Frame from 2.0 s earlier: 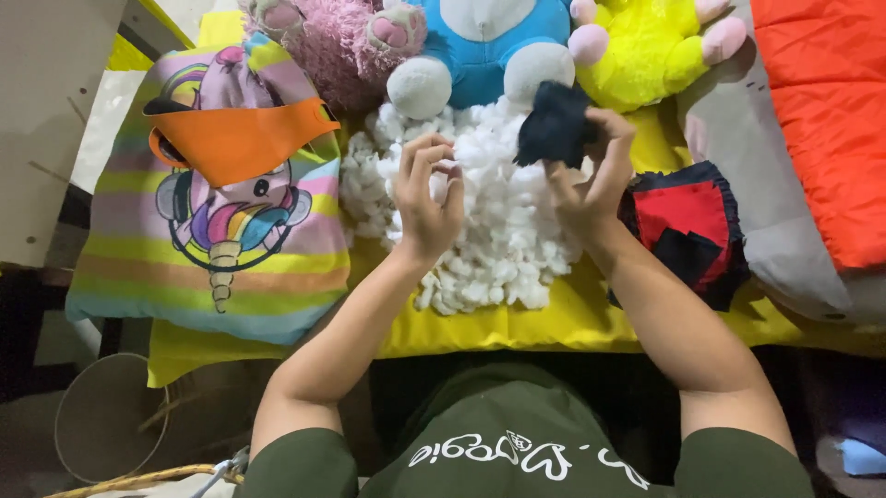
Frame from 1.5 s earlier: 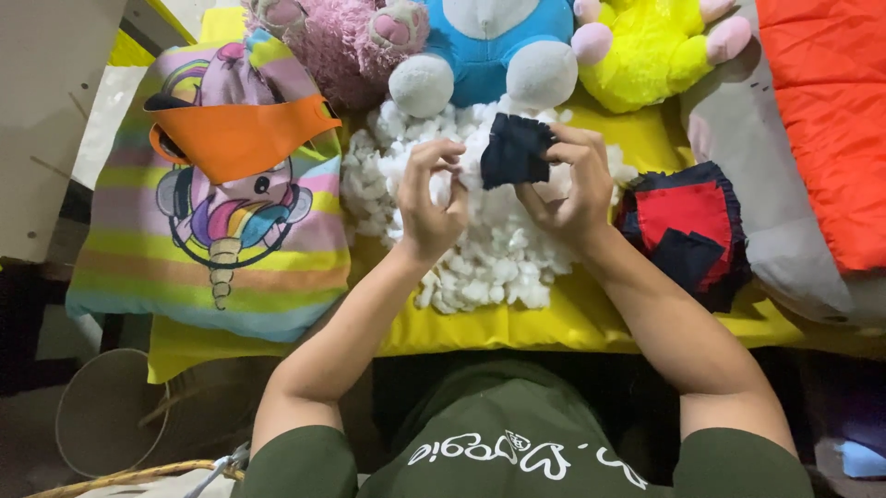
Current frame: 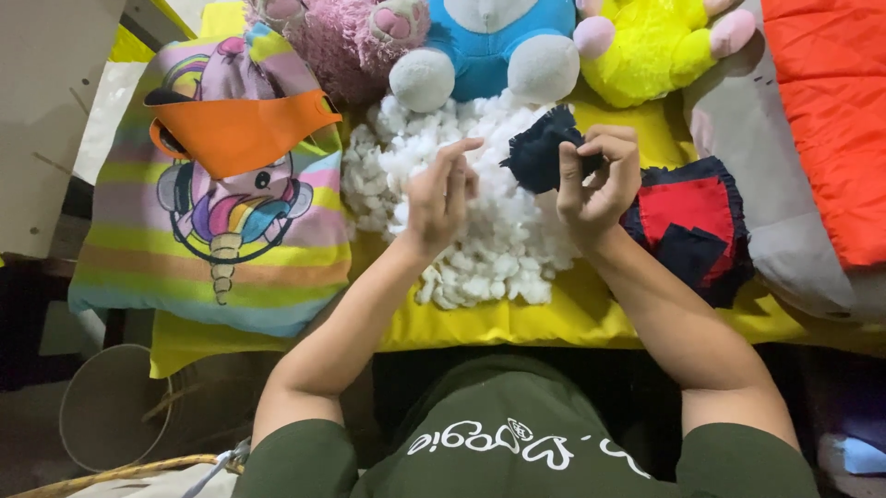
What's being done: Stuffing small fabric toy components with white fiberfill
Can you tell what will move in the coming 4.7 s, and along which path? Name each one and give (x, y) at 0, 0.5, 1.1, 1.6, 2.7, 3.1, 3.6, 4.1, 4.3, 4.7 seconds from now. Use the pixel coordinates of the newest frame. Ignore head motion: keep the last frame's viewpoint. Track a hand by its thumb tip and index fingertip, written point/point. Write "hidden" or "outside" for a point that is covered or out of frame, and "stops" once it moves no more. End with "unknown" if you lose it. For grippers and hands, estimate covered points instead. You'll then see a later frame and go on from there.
small dark navy fabric pouch: (545, 151) (524, 163) (528, 172) (542, 181) (522, 182) (525, 183) (542, 172) (546, 83) (546, 66) (492, 103)
left hand: (453, 164)/(479, 148) (536, 227)/(524, 154) (540, 187)/(536, 150) (552, 199)/(532, 176) (395, 24)/(405, 22) (345, 5)/(369, 6) (523, 204)/(522, 173) (535, 189)/(565, 191) (544, 174)/(595, 167) (471, 117)/(479, 74)
right hand: (569, 141)/(579, 150) (540, 149)/(541, 142) (522, 158)/(532, 139) (518, 159)/(531, 155) (519, 159)/(526, 153) (528, 163)/(532, 152) (546, 146)/(554, 117) (539, 60)/(536, 53) (551, 45)/(549, 31) (505, 132)/(507, 68)

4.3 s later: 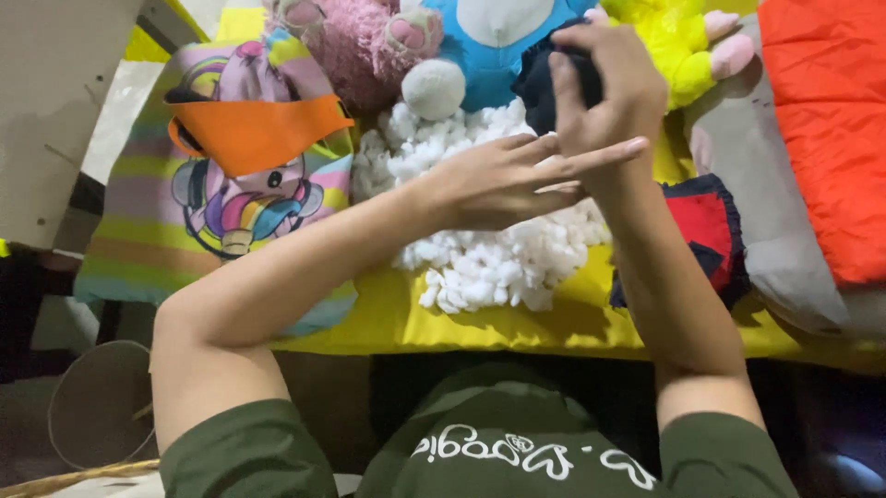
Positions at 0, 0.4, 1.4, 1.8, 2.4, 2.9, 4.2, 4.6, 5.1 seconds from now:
small dark navy fabric pouch: (554, 80) (500, 115) (501, 113) (502, 147) (505, 173) stops
left hand: (548, 184)/(597, 178) (479, 127)/(489, 87) (521, 137)/(481, 123) (519, 165)/(502, 139) (513, 184)/(507, 158) (515, 191)/(508, 167) (518, 196)/(513, 145) (521, 197)/(527, 151) (518, 191)/(524, 148)
right hand: (559, 61)/(557, 48) (512, 141)/(516, 82) (580, 221)/(555, 188) (573, 131)/(582, 125) (533, 161)/(533, 142) (530, 174)/(525, 167) (536, 164)/(536, 167) (533, 168)/(535, 165) (521, 175)/(518, 171)

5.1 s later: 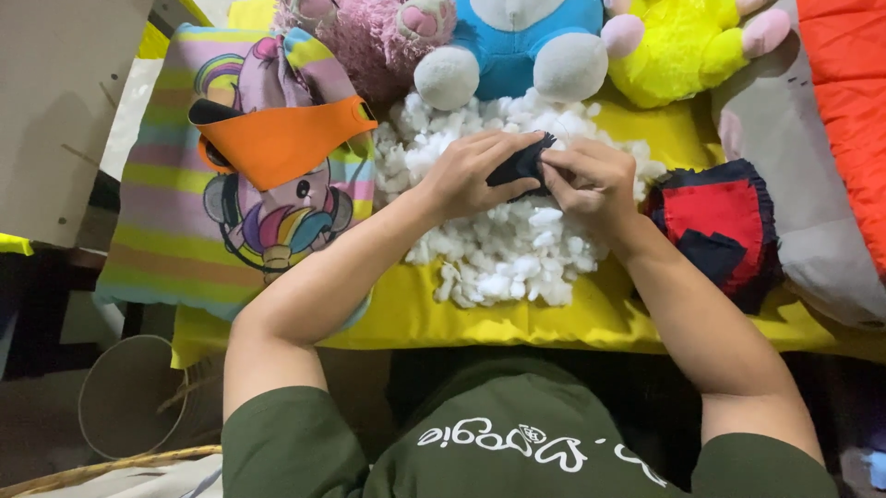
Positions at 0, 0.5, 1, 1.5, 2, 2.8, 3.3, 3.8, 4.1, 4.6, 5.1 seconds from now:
left hand: (537, 180)/(543, 135) (539, 179)/(546, 140) (537, 179)/(544, 142) (537, 179)/(545, 141) (544, 181)/(549, 133) (544, 187)/(549, 140) (545, 187)/(552, 139) (543, 186)/(551, 135) (539, 179)/(545, 135) (542, 170)/(544, 129) (498, 145)/(526, 127)
right hand: (539, 163)/(536, 159) (539, 161)/(538, 155) (536, 161)/(538, 160) (536, 163)/(539, 161) (545, 161)/(544, 156) (540, 161)/(544, 158) (547, 162)/(551, 158) (556, 158)/(557, 154) (602, 133)/(596, 137) (613, 109)/(615, 107) (525, 182)/(565, 106)

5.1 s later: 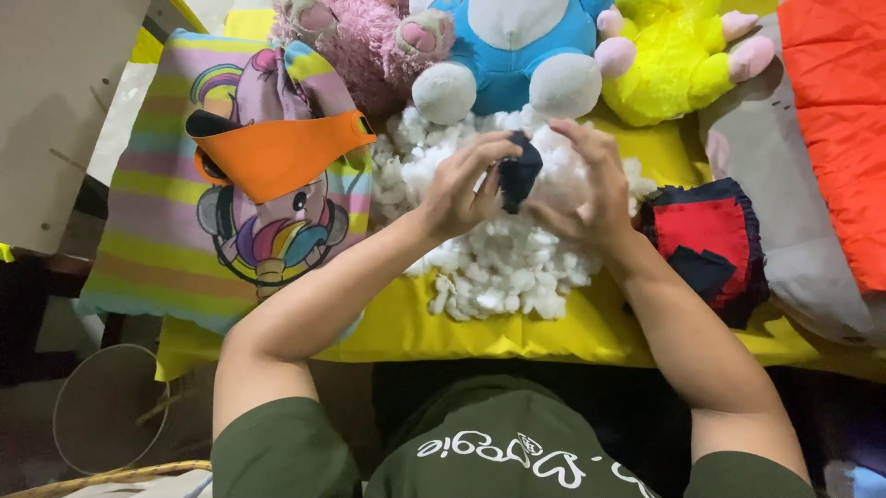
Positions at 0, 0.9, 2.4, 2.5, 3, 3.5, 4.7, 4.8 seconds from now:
small dark navy fabric pouch: (518, 170) (548, 181) (541, 178) (541, 178) (543, 174) (545, 138) (593, 148) (587, 146)
left hand: (495, 163)/(522, 147) (516, 170)/(535, 172) (179, 47)/(122, 46) (194, 64)/(190, 99) (219, 62)/(209, 61) (431, 38)/(426, 60) (561, 131)/(554, 121) (546, 113)/(547, 110)
right hand: (521, 200)/(561, 128) (520, 186)/(544, 163) (528, 188)/(546, 168) (529, 187)/(547, 167) (527, 178)/(548, 161) (518, 139)/(544, 118) (562, 160)/(588, 149) (568, 157)/(590, 147)

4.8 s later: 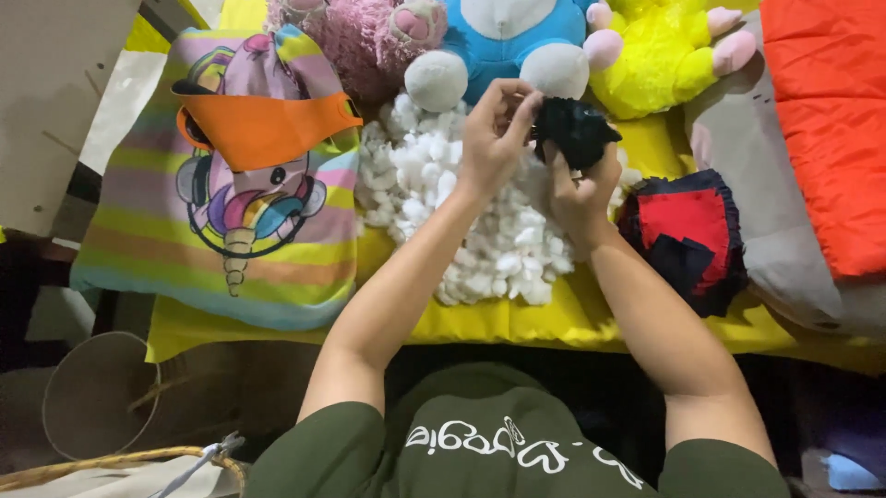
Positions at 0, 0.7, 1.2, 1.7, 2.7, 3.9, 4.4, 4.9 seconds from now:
small dark navy fabric pouch: (573, 133) (545, 144) (524, 133) (522, 157) (528, 153) (524, 158) (531, 154) (503, 136)
left hand: (533, 99)/(535, 97) (494, 151)/(508, 134) (515, 134)/(515, 117) (518, 158)/(526, 138) (522, 154)/(529, 142) (517, 157)/(523, 145) (518, 153)/(525, 142) (481, 137)/(493, 124)
right hand: (556, 145)/(577, 135) (523, 156)/(577, 126) (528, 156)/(546, 124) (546, 141)/(539, 151) (575, 131)/(568, 137) (547, 143)/(544, 137) (600, 111)/(595, 108) (556, 139)/(544, 141)

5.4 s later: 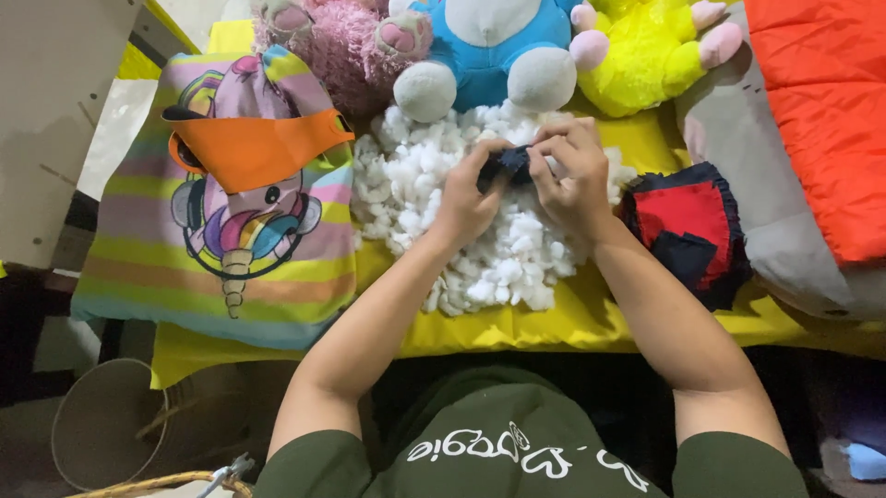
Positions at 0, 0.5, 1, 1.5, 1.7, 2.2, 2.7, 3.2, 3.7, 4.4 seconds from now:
small dark navy fabric pouch: (507, 167) (507, 165) (505, 164) (515, 159) (510, 162) (486, 158) (494, 150) (521, 155) (525, 154) (518, 159)
left hand: (504, 166)/(514, 145) (507, 171)/(510, 145) (503, 163)/(510, 146) (504, 159)/(506, 150) (505, 162)/(499, 153) (490, 156)/(481, 152) (479, 153)/(473, 129) (520, 179)/(504, 174) (519, 174)/(510, 167) (519, 174)/(515, 156)
right hand: (528, 145)/(530, 157) (521, 159)/(523, 155) (515, 158)/(519, 153) (571, 131)/(562, 130) (597, 121)/(594, 111) (530, 147)/(519, 135) (499, 174)/(512, 155) (544, 146)/(541, 140) (545, 148)/(538, 133) (535, 155)/(531, 146)

